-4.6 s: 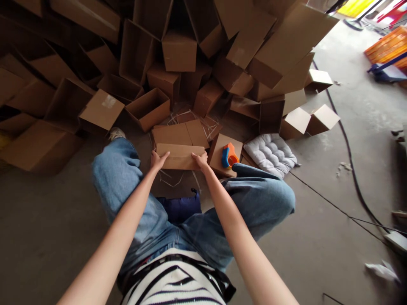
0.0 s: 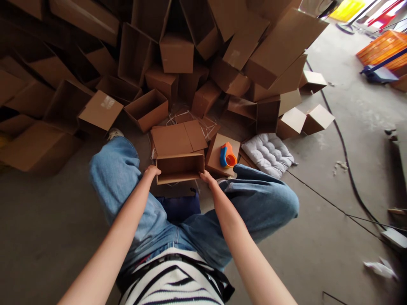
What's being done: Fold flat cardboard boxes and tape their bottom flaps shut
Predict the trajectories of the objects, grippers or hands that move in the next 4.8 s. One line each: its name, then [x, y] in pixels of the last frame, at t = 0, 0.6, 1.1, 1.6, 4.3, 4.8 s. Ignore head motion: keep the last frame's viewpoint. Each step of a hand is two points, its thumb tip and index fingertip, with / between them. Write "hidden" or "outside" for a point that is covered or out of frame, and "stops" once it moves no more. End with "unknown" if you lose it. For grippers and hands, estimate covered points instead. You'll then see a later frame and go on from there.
small taped cardboard box: [181, 167] [181, 160] [182, 140] [180, 137] [185, 148] [176, 152]
right hand: [197, 172]/[196, 172] [200, 167]/[198, 168] [201, 154]/[201, 151] [200, 152]/[202, 141] [208, 155]/[203, 153] [201, 157]/[195, 155]

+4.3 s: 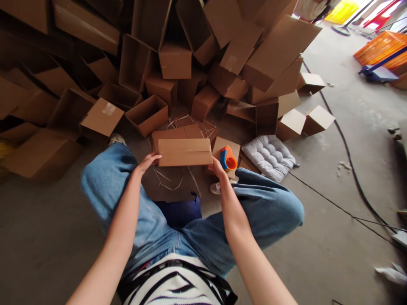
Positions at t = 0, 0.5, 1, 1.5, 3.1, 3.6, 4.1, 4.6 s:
small taped cardboard box: [185, 152] [176, 156] [176, 156] [177, 156] [176, 168] [173, 166] outside outside
left hand: [161, 156]/[163, 155] [164, 157]/[160, 151] [168, 158]/[153, 152] [174, 157]/[152, 152] unknown
right hand: [208, 159]/[203, 157] [201, 160]/[195, 158] [200, 163]/[196, 161] [187, 159]/[197, 158] [203, 153]/[196, 164] [192, 159]/[184, 168] [246, 16]/[208, 25] [183, 174]/[178, 165]

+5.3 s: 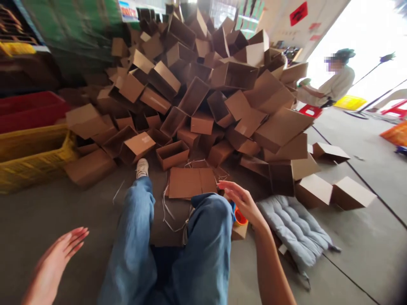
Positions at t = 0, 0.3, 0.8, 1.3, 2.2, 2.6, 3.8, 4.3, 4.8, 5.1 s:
untaped folding cardboard box: [193, 182] [193, 182] [193, 182] [193, 182] [192, 179] [192, 178] [193, 179] [193, 178] [195, 174] [197, 166]
right hand: [225, 189]/[219, 184] [213, 181]/[210, 181] [205, 193]/[206, 193] [209, 188]/[217, 187] [211, 195]/[217, 194] [211, 197]/[216, 195] [209, 199]/[212, 199] [209, 197]/[212, 197] [220, 183]/[222, 184] [220, 182]/[224, 186]

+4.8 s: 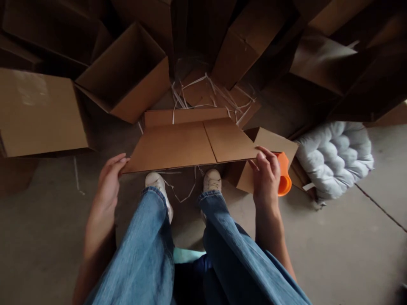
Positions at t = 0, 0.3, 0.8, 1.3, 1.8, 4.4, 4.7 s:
untaped folding cardboard box: [189, 145] [192, 150] [192, 148] [189, 149] [188, 147] [193, 112] [193, 112]
right hand: [258, 153]/[255, 148] [258, 155]/[262, 153] [256, 155]/[251, 147] [256, 153]/[247, 146] [256, 147]/[246, 143] [220, 114]/[227, 94] [220, 114]/[221, 103]

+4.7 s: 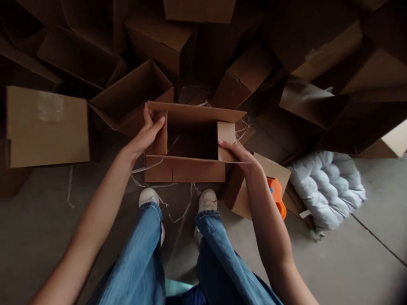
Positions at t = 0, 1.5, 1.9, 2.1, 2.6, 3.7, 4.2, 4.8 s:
left hand: [166, 116]/[152, 98] [171, 126]/[165, 122] stops
right hand: [217, 140]/[219, 130] [257, 126]/[240, 125] [240, 147]/[241, 153] [209, 149]/[223, 150] [201, 149]/[215, 145] [218, 145]/[213, 141] [217, 141]/[214, 142] [219, 138]/[215, 137]

